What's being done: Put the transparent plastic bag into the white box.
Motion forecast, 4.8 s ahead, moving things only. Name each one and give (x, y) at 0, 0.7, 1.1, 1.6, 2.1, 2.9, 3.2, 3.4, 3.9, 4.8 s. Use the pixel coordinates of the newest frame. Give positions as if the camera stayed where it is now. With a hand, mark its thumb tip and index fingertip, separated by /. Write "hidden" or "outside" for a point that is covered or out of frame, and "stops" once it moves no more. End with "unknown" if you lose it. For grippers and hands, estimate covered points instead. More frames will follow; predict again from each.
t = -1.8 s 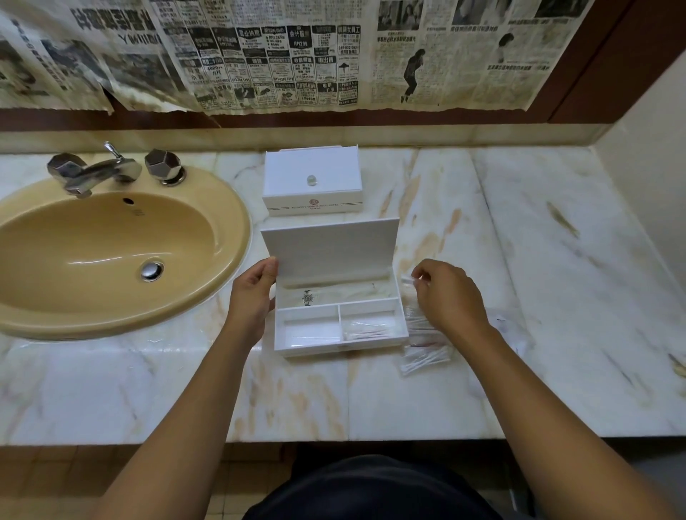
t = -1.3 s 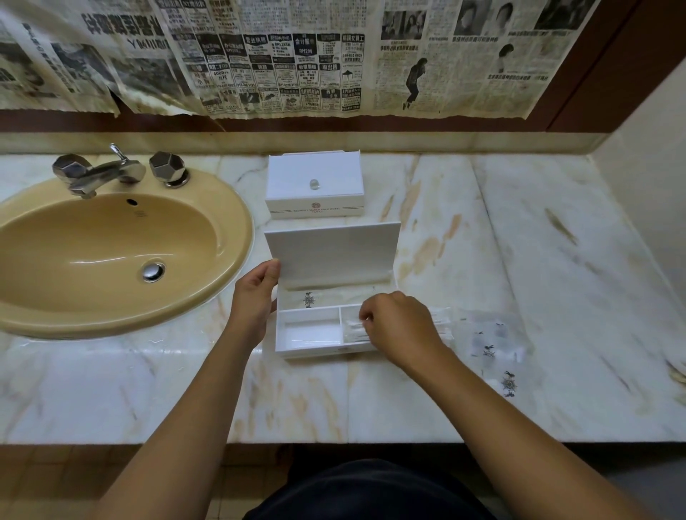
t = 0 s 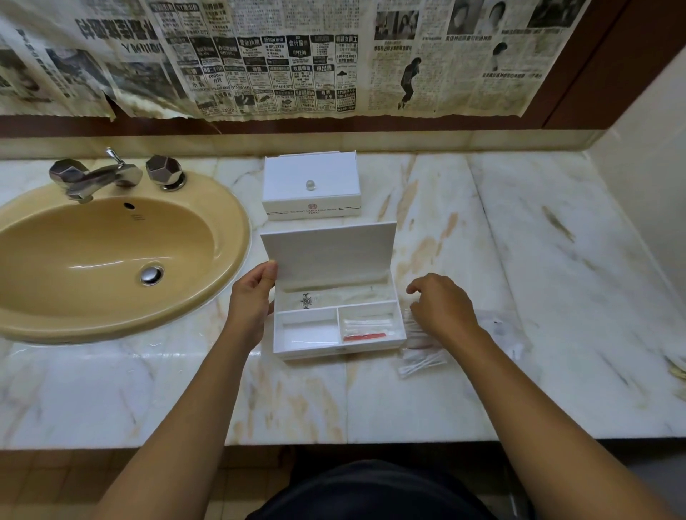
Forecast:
clear cotton swab packet: (411, 322) (408, 307) (407, 293) (397, 278) (349, 329) (369, 328) (369, 328) (369, 328) (369, 328) hidden
clear cotton swab packet: hidden hidden hidden (415, 321) (415, 321) (415, 321) (415, 321) (415, 321) (405, 295) (347, 326)
left hand: (272, 262)/(287, 264) (272, 264)/(287, 264) (272, 264)/(286, 264) (272, 263)/(287, 265) (273, 263)/(288, 265) (274, 263)/(288, 265) (274, 263)/(288, 264) (273, 263)/(287, 264) (283, 289)/(279, 278) (281, 290)/(287, 277)
right hand: (423, 300)/(409, 284) (431, 294)/(418, 294) (416, 284)/(407, 273) (406, 263)/(398, 267) (355, 330)/(351, 336) (383, 270)/(380, 278) (416, 294)/(408, 281) (418, 315)/(405, 300) (417, 289)/(409, 287) (349, 318)/(349, 314)

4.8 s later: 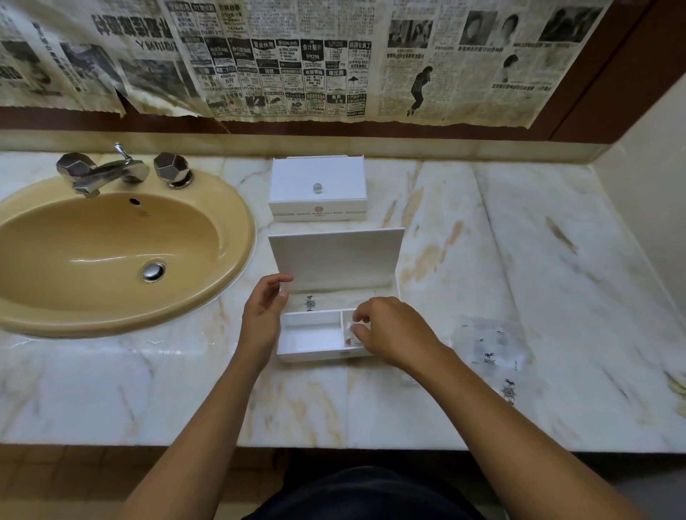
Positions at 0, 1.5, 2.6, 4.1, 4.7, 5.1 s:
clear cotton swab packet: (355, 331) (370, 331) (370, 331) hidden hidden hidden
clear cotton swab packet: (420, 339) (420, 339) (390, 285) (370, 331) stops
clear cotton swab packet: (407, 378) (407, 378) (407, 378) (407, 378) (419, 379) (421, 353)
right hand: (354, 322)/(353, 318) (414, 293)/(396, 288) (393, 279)/(387, 272) (426, 316)/(412, 314) (419, 360)/(419, 366) (430, 327)/(421, 334)

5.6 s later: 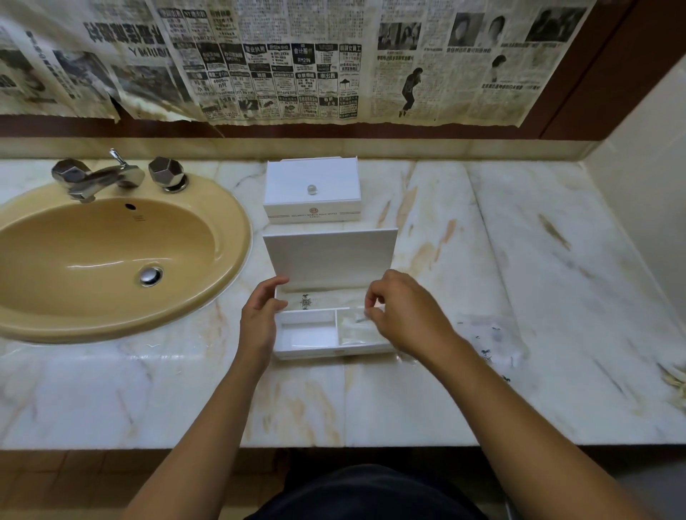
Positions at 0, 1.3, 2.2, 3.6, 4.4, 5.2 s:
clear cotton swab packet: (424, 359) (424, 359) (406, 351) (350, 327) (363, 328) (363, 328)
clear swab packet with red stick: (423, 344) (423, 344) (423, 344) (423, 344) (423, 344) (409, 323)
right hand: (368, 302)/(367, 308) (324, 341)/(346, 331) (406, 350)/(405, 341) (344, 322)/(359, 340) (408, 285)/(398, 281) (408, 321)/(409, 320)

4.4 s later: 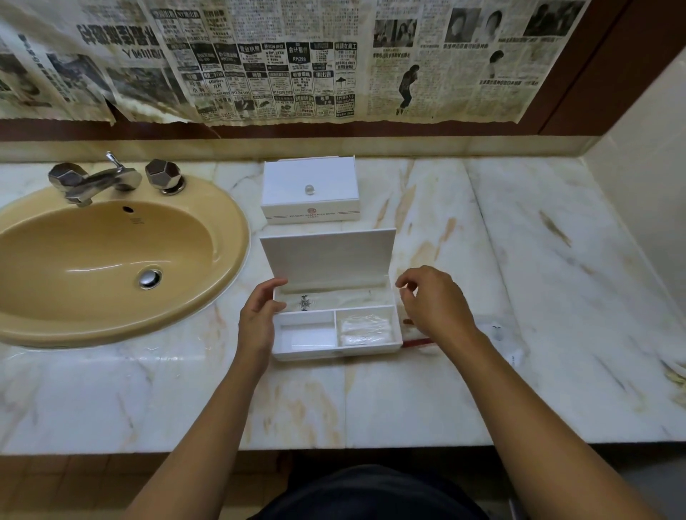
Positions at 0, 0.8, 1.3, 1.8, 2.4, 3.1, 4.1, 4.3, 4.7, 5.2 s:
clear swab packet with red stick: (417, 342) (409, 324) (360, 314) (348, 328) (363, 325) (363, 325) hidden hidden hidden hidden
clear swab packet with red stick: (408, 323) (408, 323) (408, 323) (408, 323) (408, 322) (408, 321) (346, 325) (347, 324) (364, 327) (364, 327)
right hand: (407, 285)/(397, 282) (408, 322)/(409, 320) (353, 301)/(357, 298) (353, 315)/(345, 310) (382, 284)/(378, 286) (420, 319)/(407, 317) (354, 328)/(356, 344) (336, 330)/(347, 338) (371, 300)/(373, 301) (449, 318)/(475, 297)

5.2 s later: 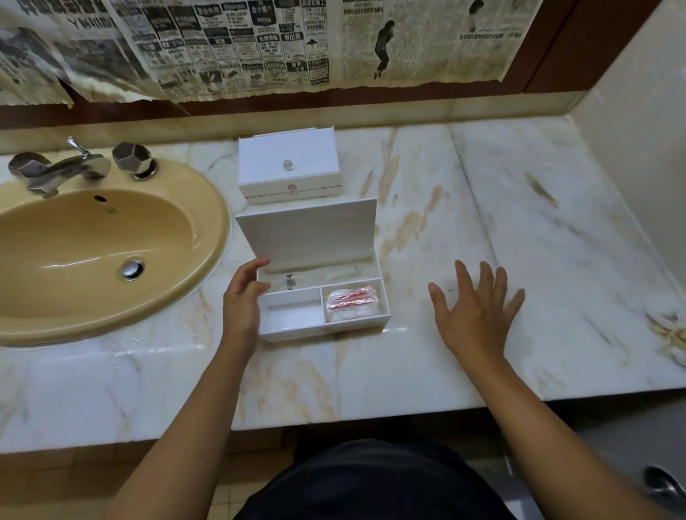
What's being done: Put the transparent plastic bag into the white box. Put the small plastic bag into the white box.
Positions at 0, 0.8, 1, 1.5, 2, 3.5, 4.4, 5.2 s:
frosted plastic bag with black logo: (488, 347) (488, 347) (488, 347) (427, 334) (404, 309) (269, 315) (293, 313) (293, 313)
frosted plastic bag with black logo: (477, 321) (477, 321) (477, 321) (477, 321) (477, 321) (477, 321) (477, 321) (402, 305)
right hand: (437, 286)/(462, 264) (391, 274)/(402, 258) (407, 272)/(408, 256) (406, 324)/(404, 302) (411, 292)/(402, 297) (279, 310)/(274, 309) (330, 253)/(317, 248) (412, 299)/(397, 290)

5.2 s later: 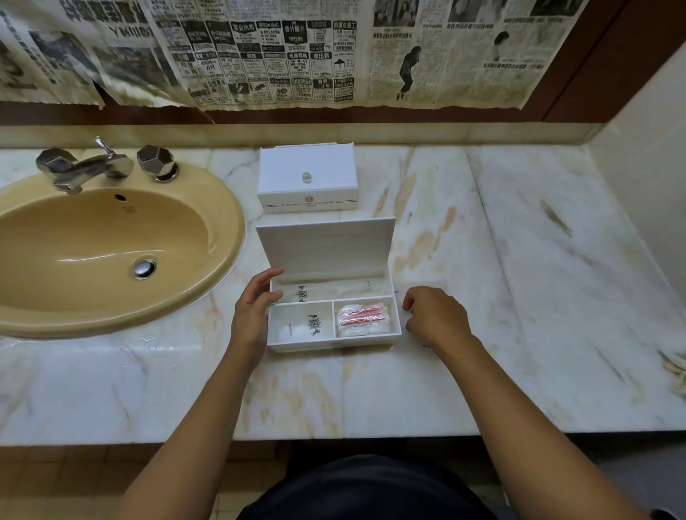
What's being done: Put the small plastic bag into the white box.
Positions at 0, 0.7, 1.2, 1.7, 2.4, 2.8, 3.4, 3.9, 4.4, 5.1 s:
frosted plastic bag with black logo: (413, 325) (349, 285) (281, 328) (291, 338) (275, 329) (296, 318) (301, 326) (301, 326) (301, 326) hidden
frosted plastic bag with black logo: (415, 315) (415, 315) (415, 315) (415, 315) (415, 315) (415, 315) (415, 315) (413, 314) (414, 296) (278, 328)
right hand: (423, 319)/(408, 308) (345, 263)/(342, 266) (288, 308)/(282, 308) (293, 301)/(288, 297) (286, 329)/(274, 327) (263, 362)/(302, 344) (350, 263)/(342, 261) (409, 302)/(401, 286) (424, 286)/(412, 286) (288, 297)/(287, 300)

